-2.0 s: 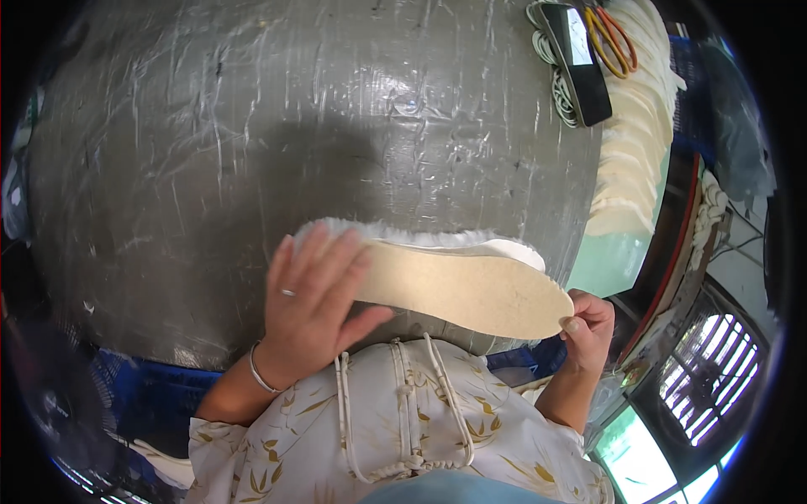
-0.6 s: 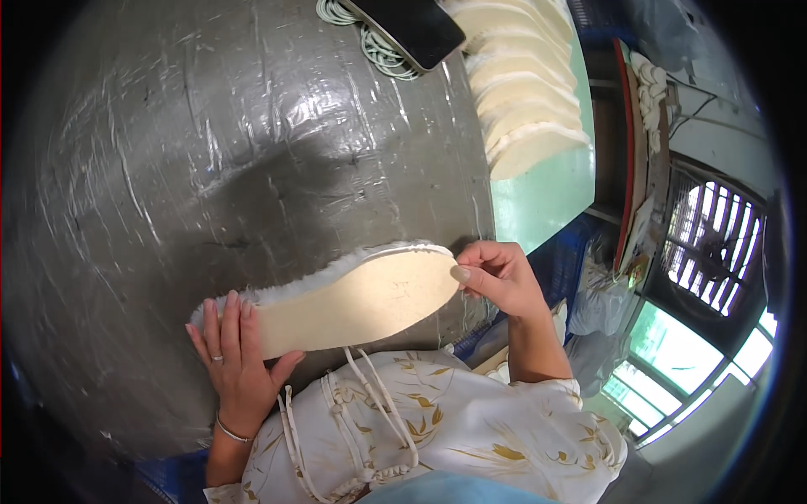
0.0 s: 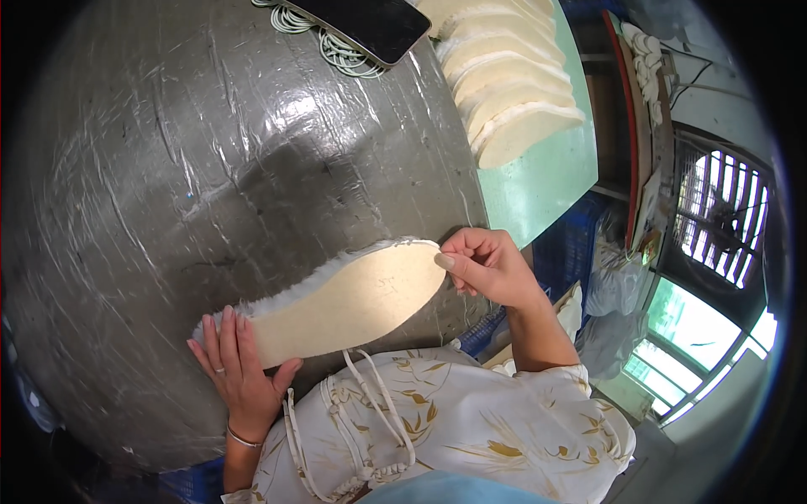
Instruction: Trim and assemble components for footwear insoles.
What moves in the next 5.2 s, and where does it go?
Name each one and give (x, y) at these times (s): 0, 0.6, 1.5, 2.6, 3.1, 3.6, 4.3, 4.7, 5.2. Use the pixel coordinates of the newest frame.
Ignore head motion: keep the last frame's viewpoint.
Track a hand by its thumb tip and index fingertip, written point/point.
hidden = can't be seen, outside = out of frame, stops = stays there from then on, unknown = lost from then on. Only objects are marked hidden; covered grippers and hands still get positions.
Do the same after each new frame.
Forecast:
beige insole with white fleece lining: (328, 309) (320, 313) (388, 476) outside outside outside outside outside (396, 464)
left hand: (299, 362)/(239, 318) (422, 316)/(422, 291) (368, 485)/(366, 489) outside outside outside outside (390, 501)/outside (377, 470)/(363, 482)
right hand: (441, 261)/(440, 266) (443, 248)/(439, 259) (450, 434)/(441, 444) outside outside outside outside outside (492, 429)/(479, 423)

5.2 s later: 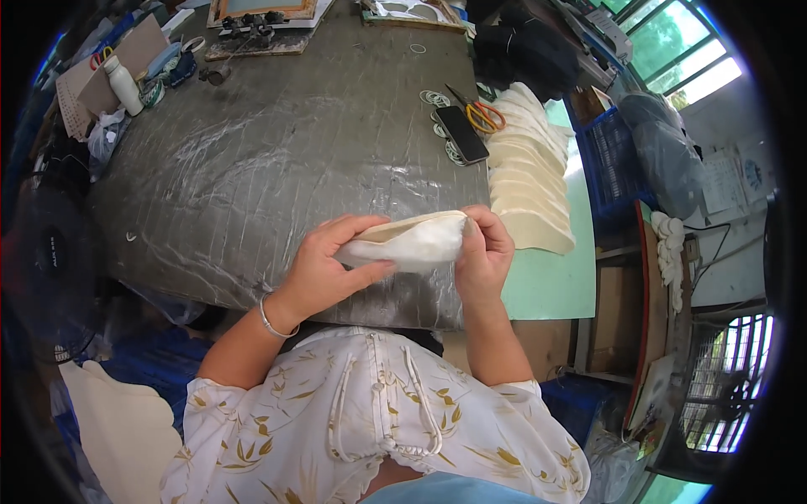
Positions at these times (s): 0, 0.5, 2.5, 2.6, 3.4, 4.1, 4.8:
beige insole with white fleece lining: (403, 242) (373, 257) (336, 254) stops
left hand: (381, 260)/(386, 225) (364, 265)/(380, 247) (363, 271)/(368, 265) (363, 270)/(368, 265) (360, 264)/(360, 259) (357, 265)/(356, 260) unknown
right hand: (464, 226)/(458, 220) (437, 255)/(434, 235) (394, 269)/(391, 256) (393, 269)/(390, 256) (388, 270)/(382, 256) (384, 274)/(379, 256) (380, 268)/(380, 258)

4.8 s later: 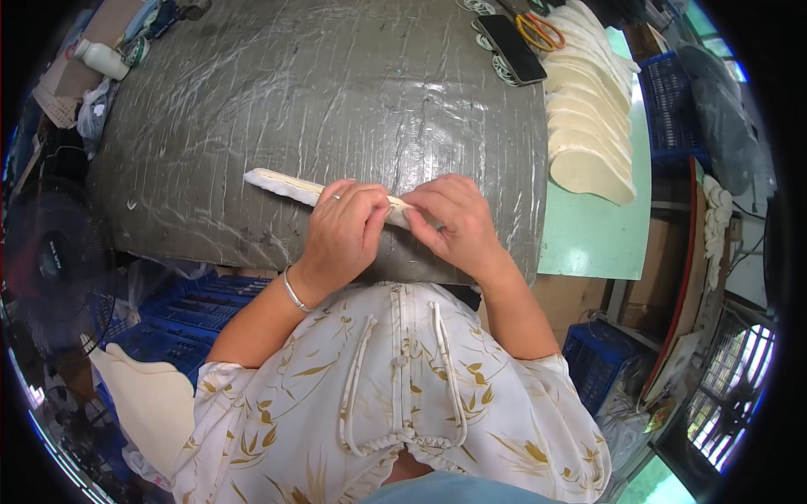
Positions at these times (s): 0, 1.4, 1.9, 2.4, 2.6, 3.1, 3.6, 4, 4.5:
beige insole with white fleece lining: (349, 202) (349, 209) (346, 207) (344, 207) (345, 211) (351, 209) (337, 207) (328, 198) (322, 194)
right hand: (411, 215)/(410, 204) (402, 215)/(401, 207) (408, 218)/(406, 212) (397, 218)/(394, 207) (400, 215)/(397, 209) (376, 214)/(373, 197) (368, 212)/(362, 200) (346, 207)/(343, 185) (328, 195)/(332, 183)

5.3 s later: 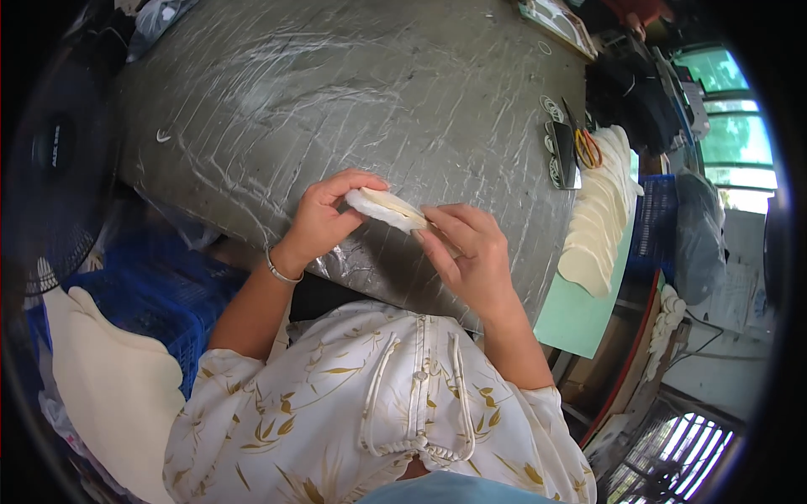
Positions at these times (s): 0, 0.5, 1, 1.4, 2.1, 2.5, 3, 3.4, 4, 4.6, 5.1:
beige insole with white fleece lining: (406, 217) (425, 218) (449, 204) (464, 198) (486, 204) (495, 189) (463, 198) (493, 192) (472, 188) (459, 190) (452, 174)
left hand: (372, 210)/(383, 189) (400, 204)/(421, 192) (435, 198)/(448, 151) (437, 185)/(452, 165) (467, 189)/(490, 167) (454, 206)/(504, 207) (442, 187)/(458, 167) (451, 199)/(486, 188) (445, 191)/(467, 177) (444, 186)/(453, 146) (448, 173)/(461, 151)
right hand: (424, 234)/(428, 216) (452, 239)/(456, 220) (477, 226)/(486, 212) (499, 232)/(512, 195) (520, 220)/(554, 171) (525, 207)/(512, 186) (499, 210)/(496, 191) (506, 230)/(506, 199) (526, 215)/(542, 182) (481, 191)/(482, 167) (505, 209)/(498, 184)

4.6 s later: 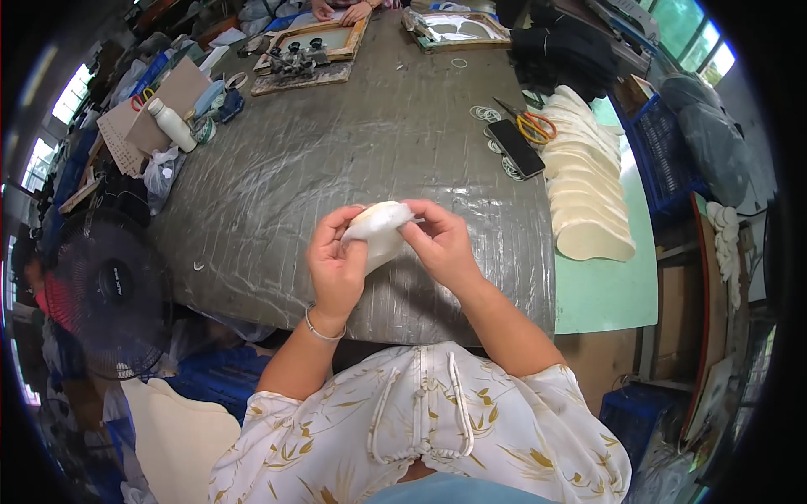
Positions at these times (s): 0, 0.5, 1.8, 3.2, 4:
beige insole with white fleece lining: (380, 234) (369, 226) (415, 234) (451, 201) (525, 249)
scissors with orange and yellow handles: (528, 123) (528, 123) (528, 123) (534, 227) (590, 281)
left hand: (362, 237)/(355, 207) (366, 226)/(366, 206) (413, 213)/(417, 206) (438, 178)/(439, 164) (525, 228)/(523, 211)
right hand: (400, 226)/(396, 208) (434, 229)/(424, 212) (448, 227)/(456, 204) (528, 252)/(541, 219) (578, 306)/(591, 279)

